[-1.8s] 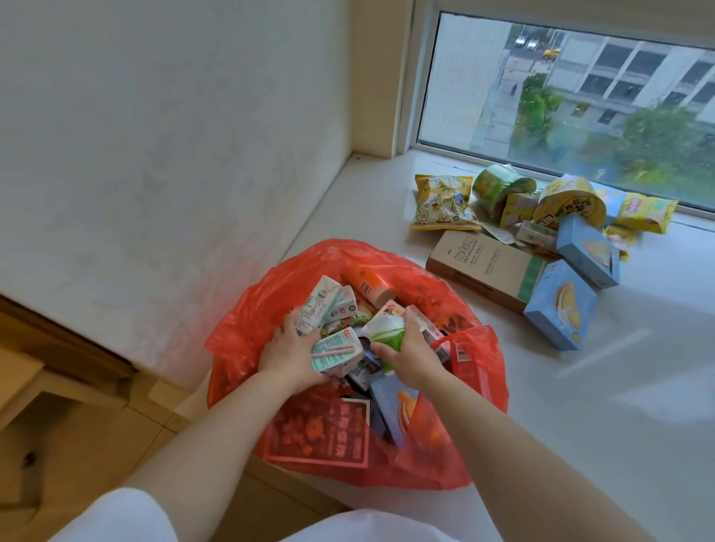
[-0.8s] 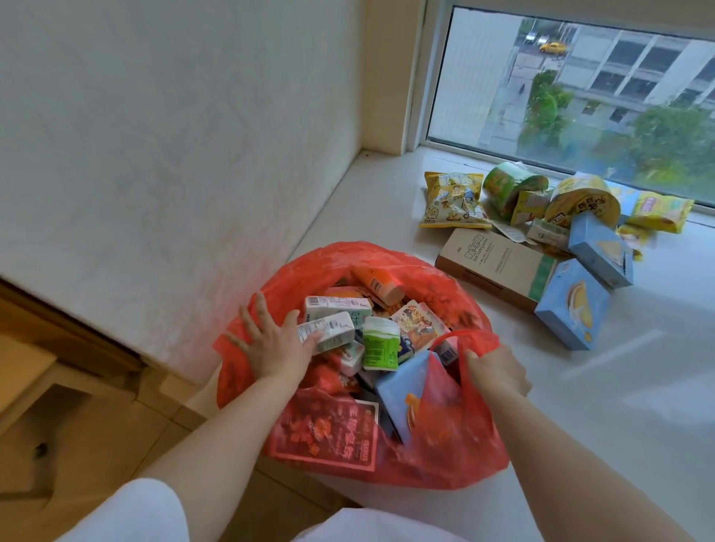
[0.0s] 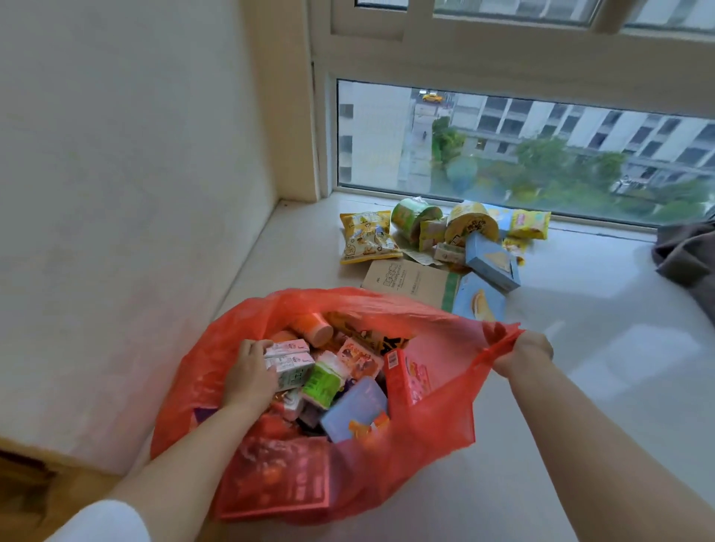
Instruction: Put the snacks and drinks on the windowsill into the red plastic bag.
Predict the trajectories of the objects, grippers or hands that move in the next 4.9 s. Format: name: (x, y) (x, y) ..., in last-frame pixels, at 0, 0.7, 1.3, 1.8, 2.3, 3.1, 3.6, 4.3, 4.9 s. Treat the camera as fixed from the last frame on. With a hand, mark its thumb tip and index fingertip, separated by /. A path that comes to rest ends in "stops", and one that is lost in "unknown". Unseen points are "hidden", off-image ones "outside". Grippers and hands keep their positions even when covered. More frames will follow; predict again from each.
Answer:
red plastic bag: (330, 402) (373, 405) (370, 405) (375, 410) (357, 420) stops
blue Yuogee cookie box: (479, 302) (479, 302) (479, 302) (479, 302) (479, 302) (479, 302) (482, 323) (486, 289) (364, 298)
blue Yuogee cookie box: (492, 262) (492, 262) (492, 262) (492, 262) (492, 262) (491, 252) (490, 262) (509, 227) (437, 280)
left hand: (269, 366)/(270, 343) (238, 324)/(236, 303) (323, 462)/(336, 427) (316, 497)/(317, 487) (410, 319)/(407, 309) (438, 259)/(431, 253) (477, 301)/(456, 297) (483, 281)/(466, 265) (348, 280)/(329, 274)
right hand: (522, 334)/(512, 321) (489, 320)/(480, 323) (381, 435)/(385, 405) (413, 422)/(417, 425) (438, 331)/(436, 331) (488, 275)/(488, 258) (494, 286)/(494, 266) (513, 263)/(519, 238) (444, 323)/(453, 304)

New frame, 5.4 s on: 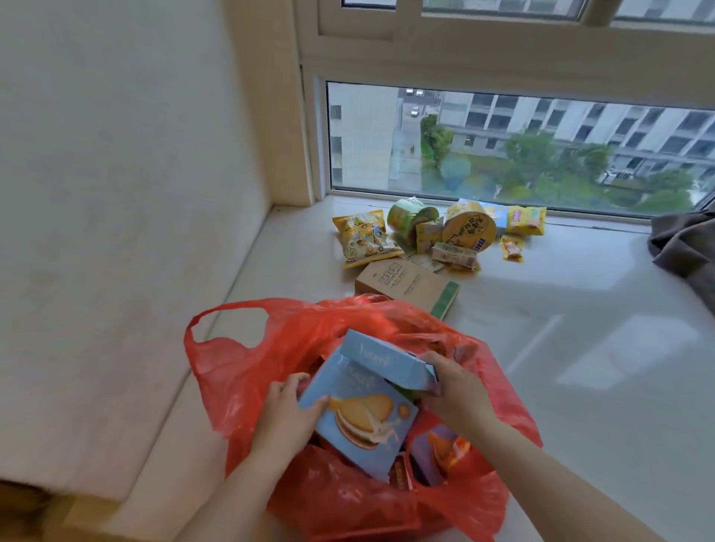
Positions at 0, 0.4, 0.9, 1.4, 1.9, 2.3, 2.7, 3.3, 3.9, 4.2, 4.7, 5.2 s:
blue Yuogee cookie box: (360, 413) (372, 413) (382, 433) (399, 435) stops
blue Yuogee cookie box: (389, 361) (399, 353) (397, 345) (392, 338) stops
pale yellow tea sachet: (427, 263) (427, 263) (427, 263) (427, 263) (427, 263) (427, 263) (430, 263) (435, 266) (439, 239) (438, 252) (456, 270) (453, 269)
yellow-green tea sachet: (429, 234) (429, 234) (429, 234) (429, 234) (429, 234) (429, 234) (429, 234) (429, 234) (440, 222) (428, 232) (441, 253) (438, 252)
small orange snack packet: (463, 269) (463, 269) (463, 269) (463, 269) (463, 269) (463, 269) (462, 266) (466, 281) (499, 259) (504, 263) (504, 299) (505, 288)
small yellow-edged snack packet: (512, 248) (512, 248) (512, 248) (512, 248) (512, 248) (512, 248) (512, 248) (512, 248) (510, 245) (510, 252) (504, 292) (507, 277)
left hand: (325, 392)/(308, 373) (350, 396)/(327, 363) (375, 397)/(369, 367) (434, 338)/(431, 317) (487, 288)/(475, 274) (456, 265)/(446, 256) (438, 271)/(423, 257) (428, 261)/(429, 262) (446, 231)/(436, 224) (441, 243)/(432, 239) (457, 260)/(444, 259) (456, 260)/(440, 263)
right hand: (420, 388)/(411, 361) (429, 380)/(420, 357) (417, 367)/(402, 345) (477, 346)/(474, 332) (538, 310)/(530, 297) (501, 285)/(496, 278) (467, 287)/(459, 274) (471, 288)/(467, 283) (500, 245)/(509, 244) (506, 255)/(514, 243) (506, 291)/(505, 286) (506, 283)/(510, 274)

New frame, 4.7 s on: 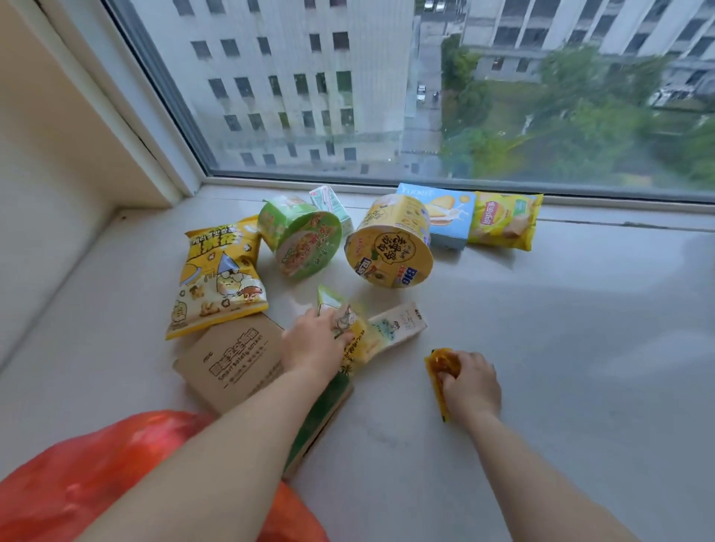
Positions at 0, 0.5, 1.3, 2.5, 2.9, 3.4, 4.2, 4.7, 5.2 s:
white milk carton with green label: (393, 326) (393, 326) (380, 321) outside outside outside outside outside outside
pale yellow tea sachet: (353, 339) (307, 378) (306, 385) outside outside outside outside outside outside
yellow-green tea sachet: (332, 304) (285, 337) (279, 350) (219, 532) outside outside outside outside outside
small orange snack packet: (442, 380) (422, 397) (367, 347) outside outside outside outside outside outside
small yellow-edged snack packet: (446, 364) (427, 375) (369, 339) outside outside outside outside outside hidden
left hand: (353, 324)/(336, 316) (306, 364)/(284, 363) (299, 377)/(259, 354) outside/(222, 524) outside outside outside outside (78, 387)/(102, 347)
right hand: (446, 367)/(448, 351) (419, 395)/(438, 361) (372, 349)/(376, 300) outside outside outside outside outside (197, 421)/(224, 393)

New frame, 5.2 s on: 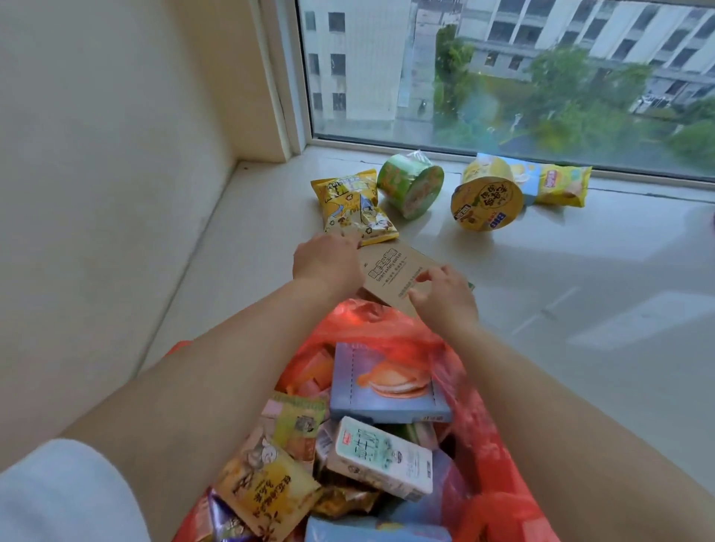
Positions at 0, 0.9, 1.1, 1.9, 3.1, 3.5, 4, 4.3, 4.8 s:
brown cardboard box with green stripe: (402, 277) (402, 282) (405, 280) (428, 283) (444, 242) (484, 298) (513, 454) (503, 468) (442, 476)
yellow popcorn bag: (353, 207) (350, 206) (338, 202) (333, 202) (334, 214) (312, 200) (292, 444) outside outside
left hand: (353, 254)/(353, 234) (362, 286)/(349, 241) (368, 295)/(353, 254) (356, 261)/(341, 221) (301, 211)/(301, 212) (241, 216)/(248, 216) (158, 480)/(183, 459) outside outside
right hand: (413, 285)/(418, 274) (410, 299)/(444, 272) (405, 291)/(435, 282) (429, 273)/(445, 289) (449, 237)/(477, 239) (497, 283)/(523, 280) (517, 409)/(556, 392) (510, 417)/(553, 400) (456, 448)/(500, 413)

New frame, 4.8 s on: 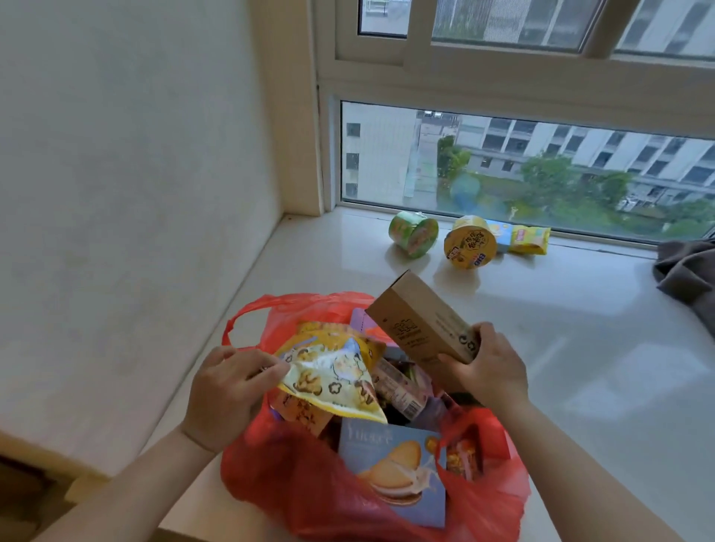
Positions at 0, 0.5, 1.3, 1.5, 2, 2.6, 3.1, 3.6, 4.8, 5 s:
red plastic bag: (369, 436) (369, 436) (374, 417) (371, 412) (369, 408) (370, 414) (365, 406) (362, 397) (358, 402) (358, 402)
brown cardboard box with green stripe: (428, 333) (413, 320) (382, 338) (373, 339) (370, 335) (407, 344) (407, 344) (407, 344) (442, 337) (444, 336)
yellow popcorn bag: (330, 369) (339, 344) (317, 353) (317, 353) (317, 353) (322, 348) (324, 345) (320, 362) (308, 350) (308, 350)
left hand: (275, 364)/(287, 365) (339, 393)/(336, 394) (258, 331)/(243, 312) (242, 283)/(254, 267) (239, 266)/(257, 250) (266, 286)/(252, 284) (219, 293)/(217, 297) (211, 265)/(219, 264) (380, 341)/(388, 288) (435, 353)/(459, 309)
right hand: (440, 354)/(467, 336) (432, 356)/(445, 332) (409, 402)/(410, 352) (400, 404)/(389, 350) (380, 354)/(371, 321) (337, 391)/(353, 347) (369, 348)/(348, 339) (346, 386)/(316, 368) (473, 408)/(487, 369) (496, 419)/(535, 382)

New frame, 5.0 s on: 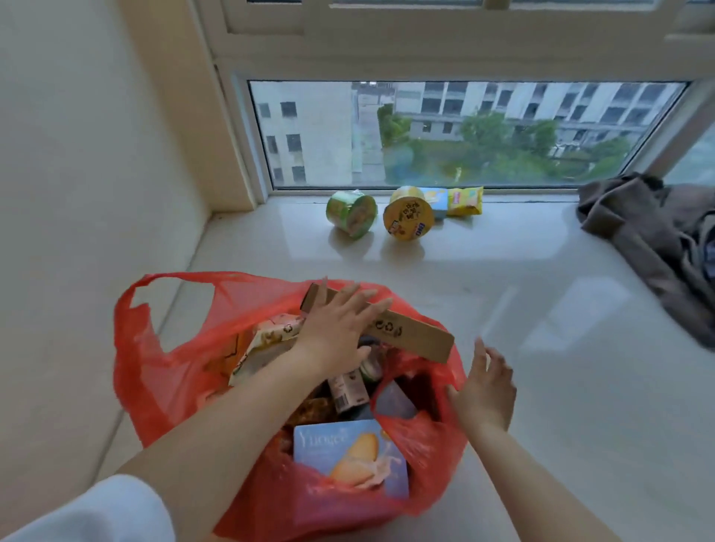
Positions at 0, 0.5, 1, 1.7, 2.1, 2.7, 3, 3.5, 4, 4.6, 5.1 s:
red plastic bag: (302, 402) (316, 396) (321, 405) (304, 371) stops
green instant noodle cup: (351, 212) (351, 212) (351, 212) (351, 212) (351, 212) (353, 214) (353, 218) (341, 229) (339, 220) (340, 238) (314, 361)
yellow instant noodle cup: (408, 213) (408, 213) (408, 213) (408, 213) (408, 213) (405, 213) (406, 215) (405, 233) (422, 241) (453, 224) (392, 298)
left hand: (373, 340)/(390, 290) (356, 346)/(378, 315) (384, 348)/(392, 329) (416, 245)/(416, 234) (379, 222)/(376, 213) (372, 204)/(352, 186) (370, 202)/(352, 187) (352, 229)/(334, 205) (355, 208)/(323, 197) (366, 243)/(311, 204) (325, 370)/(286, 317)
right hand: (445, 388)/(476, 345) (533, 355)/(519, 364) (509, 345)/(498, 352) (466, 255)/(463, 259) (440, 233)/(438, 228) (397, 207)/(399, 187) (388, 201)/(392, 181) (387, 222)/(390, 201) (413, 231)/(430, 201) (496, 214)/(482, 222) (446, 282)/(423, 273)

